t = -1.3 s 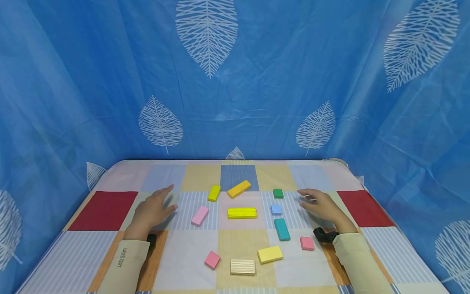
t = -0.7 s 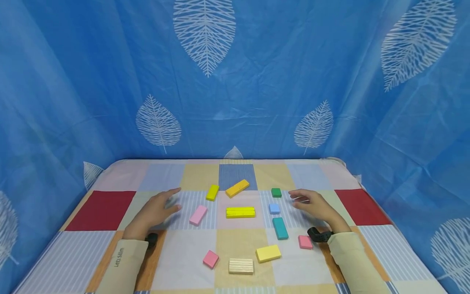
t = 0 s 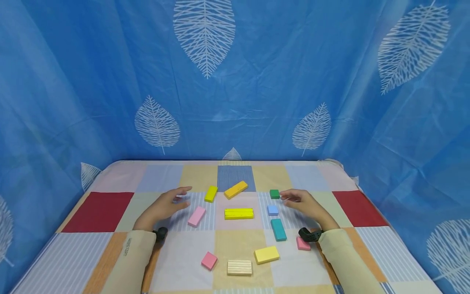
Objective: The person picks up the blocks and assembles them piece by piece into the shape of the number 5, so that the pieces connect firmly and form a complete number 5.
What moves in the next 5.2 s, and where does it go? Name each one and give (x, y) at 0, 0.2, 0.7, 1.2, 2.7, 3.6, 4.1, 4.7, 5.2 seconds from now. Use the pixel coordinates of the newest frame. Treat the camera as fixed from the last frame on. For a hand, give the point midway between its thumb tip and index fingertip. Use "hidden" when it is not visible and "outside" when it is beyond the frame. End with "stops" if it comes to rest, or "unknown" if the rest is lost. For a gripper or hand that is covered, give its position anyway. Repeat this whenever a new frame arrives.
left hand: (191, 198) (194, 198) (200, 195) (206, 193) (210, 197) stops
right hand: (283, 199) (282, 198) (277, 196) (273, 190) (258, 184) (250, 182) (246, 185) (241, 188) (244, 189)

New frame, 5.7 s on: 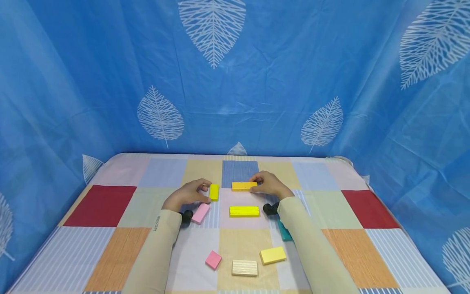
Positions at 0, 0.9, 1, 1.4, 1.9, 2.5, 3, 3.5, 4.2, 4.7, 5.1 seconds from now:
short yellow block: (214, 192) (214, 192) (214, 192) (216, 192) (220, 191) (224, 190) stops
left hand: (212, 194) (211, 193) (211, 193) (214, 194) (217, 192) (221, 192) (224, 192) stops
right hand: (251, 188) (253, 188) (253, 188) (253, 187) (252, 187) (252, 187) (252, 187) (253, 187) (252, 187) (251, 186) (255, 176)

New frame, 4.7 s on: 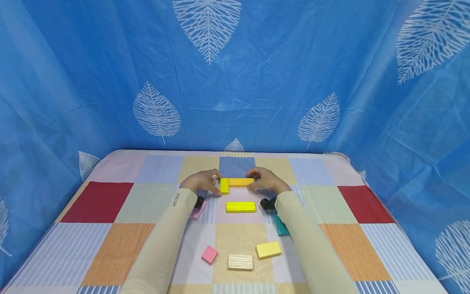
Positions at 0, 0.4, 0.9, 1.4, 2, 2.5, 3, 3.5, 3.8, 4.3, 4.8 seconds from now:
small green block: hidden hidden (279, 188) (279, 188) (278, 187) (273, 187) (267, 184) (262, 182) stops
right hand: (248, 182) (252, 173) (274, 171) (284, 183) (284, 188) (279, 187) (273, 185) (267, 181) stops

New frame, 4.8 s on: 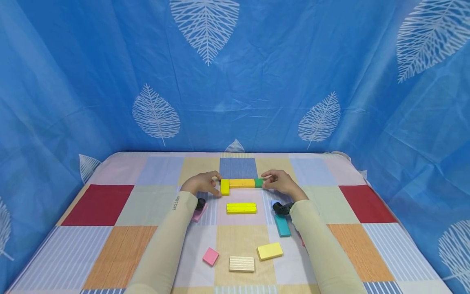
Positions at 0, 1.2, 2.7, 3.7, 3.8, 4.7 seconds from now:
light pink rectangular block: (201, 213) (201, 213) (198, 210) (214, 209) (215, 209) (222, 206)
left hand: (223, 188) (211, 193) (195, 212) (212, 212) (213, 211) (220, 208)
right hand: (264, 182) (266, 178) (256, 209) (262, 207) stops

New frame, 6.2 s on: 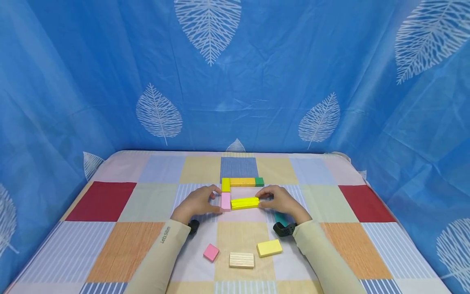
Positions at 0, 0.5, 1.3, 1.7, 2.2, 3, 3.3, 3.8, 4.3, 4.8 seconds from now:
left hand: (222, 203) (222, 203) (222, 203) (222, 203) (222, 203) (220, 200) (220, 197) (219, 221) (212, 250) (208, 254)
right hand: (258, 202) (259, 201) (259, 201) (258, 201) (259, 200) (265, 194) (274, 189) (285, 197) (282, 204) (282, 204)

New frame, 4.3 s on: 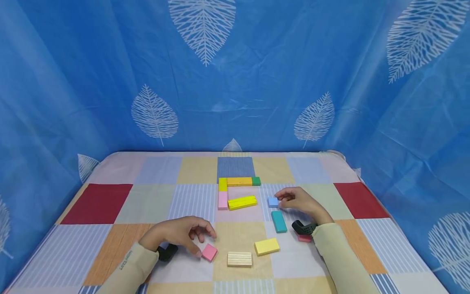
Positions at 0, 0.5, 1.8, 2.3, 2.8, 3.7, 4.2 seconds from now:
small light blue block: (273, 202) (272, 201) (263, 202) stops
right hand: (279, 202) (278, 203) (268, 202) (267, 203) (268, 202) (277, 200) (285, 214)

